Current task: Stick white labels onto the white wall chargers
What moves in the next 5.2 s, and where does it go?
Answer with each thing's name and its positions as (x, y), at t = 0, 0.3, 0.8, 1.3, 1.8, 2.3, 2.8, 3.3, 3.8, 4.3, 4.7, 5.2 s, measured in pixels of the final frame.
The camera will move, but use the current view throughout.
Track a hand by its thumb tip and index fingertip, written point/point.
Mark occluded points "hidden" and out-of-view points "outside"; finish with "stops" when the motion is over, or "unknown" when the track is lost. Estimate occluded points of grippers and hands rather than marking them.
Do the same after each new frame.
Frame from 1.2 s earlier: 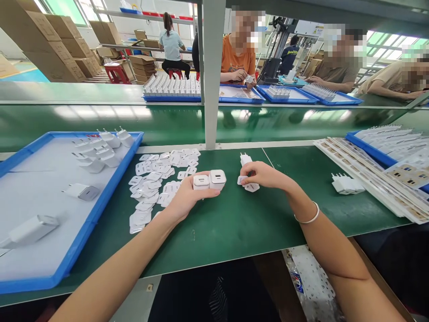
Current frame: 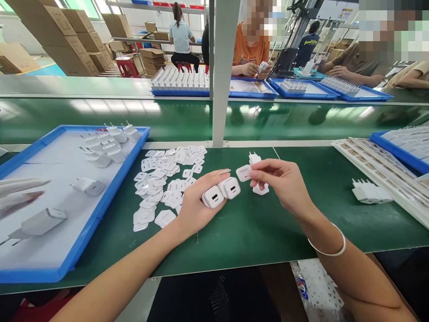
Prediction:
pair of white wall chargers: (221, 192) (218, 192) (221, 195) (221, 196) (221, 197) (221, 197) (220, 196) (221, 197) (221, 199) stops
white square label: (244, 173) (240, 186) (234, 190) (234, 191) (234, 191) (234, 191) (233, 191) (234, 193) stops
right hand: (248, 175)/(249, 173) (242, 186)/(245, 185) (237, 194)/(242, 191) (238, 191)/(255, 180) (240, 189)/(258, 188) (240, 189)/(259, 193) (239, 188)/(258, 192) (238, 191)/(259, 193) (238, 192)/(258, 195) (237, 194)/(259, 197) stops

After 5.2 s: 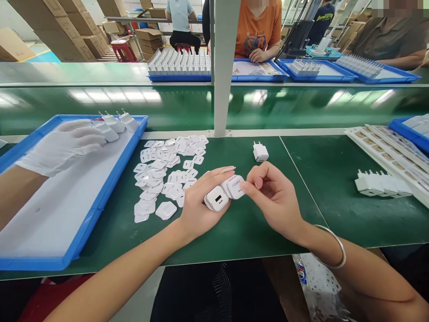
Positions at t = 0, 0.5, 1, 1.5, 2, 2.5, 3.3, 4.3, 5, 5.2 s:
pair of white wall chargers: (224, 193) (224, 193) (221, 196) (226, 202) (224, 187) (226, 190) (220, 179) (223, 187) stops
white square label: (236, 187) (235, 187) (232, 191) (239, 197) (235, 186) (236, 191) hidden (231, 178) stops
white square label: hidden hidden hidden hidden (264, 183) (252, 181) (232, 177) (219, 194) stops
left hand: (233, 194)/(238, 176) (232, 194)/(237, 176) (235, 199)/(238, 179) (240, 207)/(245, 188) (237, 198)/(240, 179) (238, 204)/(241, 184) (226, 184)/(226, 167) (225, 186)/(231, 174) stops
right hand: (242, 184)/(260, 191) (241, 184)/(257, 194) (231, 196)/(239, 181) (228, 209)/(238, 191) (253, 159)/(250, 167) (237, 180)/(239, 181) (238, 175)/(240, 181) (224, 195)/(234, 199) stops

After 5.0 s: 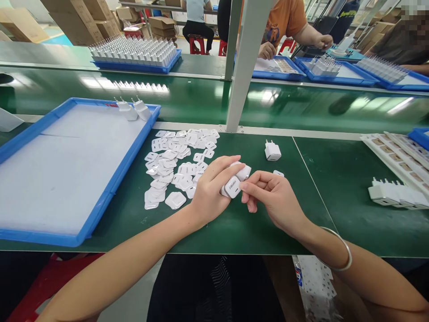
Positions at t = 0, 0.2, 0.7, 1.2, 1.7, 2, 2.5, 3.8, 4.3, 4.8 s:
pair of white wall chargers: (236, 181) (236, 181) (236, 180) (237, 180) (239, 182) (242, 186) (241, 185) (187, 162) hidden hidden
pair of white wall chargers: hidden hidden hidden hidden hidden hidden hidden (394, 195) (394, 195) (407, 190)
left hand: (237, 181)/(246, 169) (237, 180)/(246, 169) (236, 180)/(246, 170) (238, 179)/(246, 169) (250, 187)/(252, 169) (250, 189)/(255, 174) (248, 188)/(254, 173) (181, 168)/(195, 156) unknown
right hand: (239, 186)/(246, 193) (239, 186)/(246, 192) (238, 186)/(247, 192) (238, 185)/(249, 192) (248, 191)/(242, 185) (240, 210)/(234, 192) (234, 209)/(229, 193) (257, 175)/(250, 159) (243, 171)/(235, 169) (393, 177)/(407, 187)

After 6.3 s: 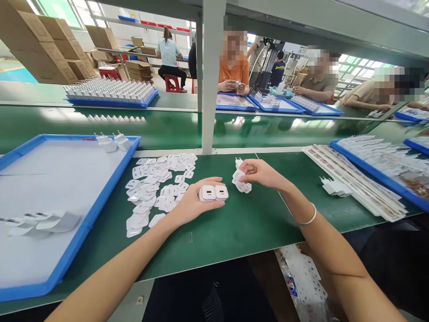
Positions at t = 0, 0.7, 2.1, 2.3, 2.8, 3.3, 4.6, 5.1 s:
pair of white wall chargers: (214, 192) (214, 197) (219, 203) (218, 202) (217, 202) (218, 204) (215, 203) (216, 199)
white square label: (238, 176) (230, 191) (227, 199) (226, 198) (225, 197) (225, 198) (223, 200) (224, 196)
right hand: (238, 182)/(237, 176) (229, 190)/(236, 195) (227, 199)/(239, 202) (227, 197)/(237, 200) (226, 195)/(236, 200) (225, 199)/(236, 200) (218, 200)/(235, 204) (234, 169)/(235, 182)

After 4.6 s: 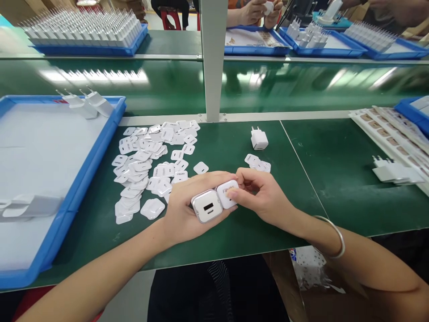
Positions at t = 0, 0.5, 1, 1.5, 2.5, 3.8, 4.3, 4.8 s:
pair of white wall chargers: (216, 200) (218, 195) (201, 171) (205, 179) (214, 200) (219, 205) (220, 204) (221, 201)
white square label: (229, 193) (230, 189) (212, 162) (219, 170) (230, 182) hidden (234, 191) (234, 193)
white square label: hidden hidden (251, 158) (248, 163) (221, 201) (223, 206) (215, 205) (213, 202)
left hand: (237, 205)/(243, 184) (234, 204)/(239, 177) (225, 181)/(216, 152) (228, 184)/(223, 161) (234, 197)/(236, 174) (235, 201)/(240, 185) (241, 208)/(241, 184) (244, 211)/(243, 185)
right hand: (220, 195)/(245, 198) (249, 148)/(248, 166) (252, 162)/(252, 159) (249, 166)/(256, 168) (225, 199)/(237, 206) (219, 209)/(243, 210) (222, 207)/(251, 214) (224, 211)/(247, 196)

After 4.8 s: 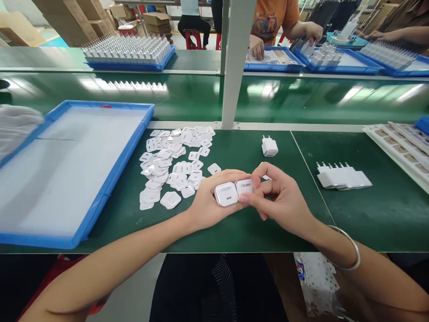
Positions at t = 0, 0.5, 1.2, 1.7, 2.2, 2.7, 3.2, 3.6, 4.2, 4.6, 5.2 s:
pair of white wall chargers: (235, 191) (236, 197) (235, 192) (13, 171) (78, 188) (59, 190) stops
pair of white wall chargers: (332, 177) (332, 177) (332, 177) (332, 177) (336, 174) (322, 181) (242, 186) (237, 176) (242, 186) (242, 189) (243, 192)
white square label: hidden hidden hidden hidden hidden hidden hidden (266, 168) (262, 180) (258, 186) (257, 188)
left hand: (253, 205)/(253, 182) (250, 202)/(254, 189) (246, 197)/(251, 189) (83, 169)/(71, 182) (103, 162)/(81, 172) (237, 189)/(245, 174) (251, 195)/(254, 178) (250, 192)/(247, 173) (252, 194)/(253, 175) stops
right hand: (237, 201)/(257, 191) (230, 205)/(251, 189) (232, 200)/(248, 183) (262, 156)/(270, 158) (326, 168)/(352, 169) (310, 183)/(339, 180) (261, 181)/(256, 167) (267, 170)/(265, 168) (266, 182)/(272, 188) (263, 189)/(272, 192) (261, 193)/(273, 196)

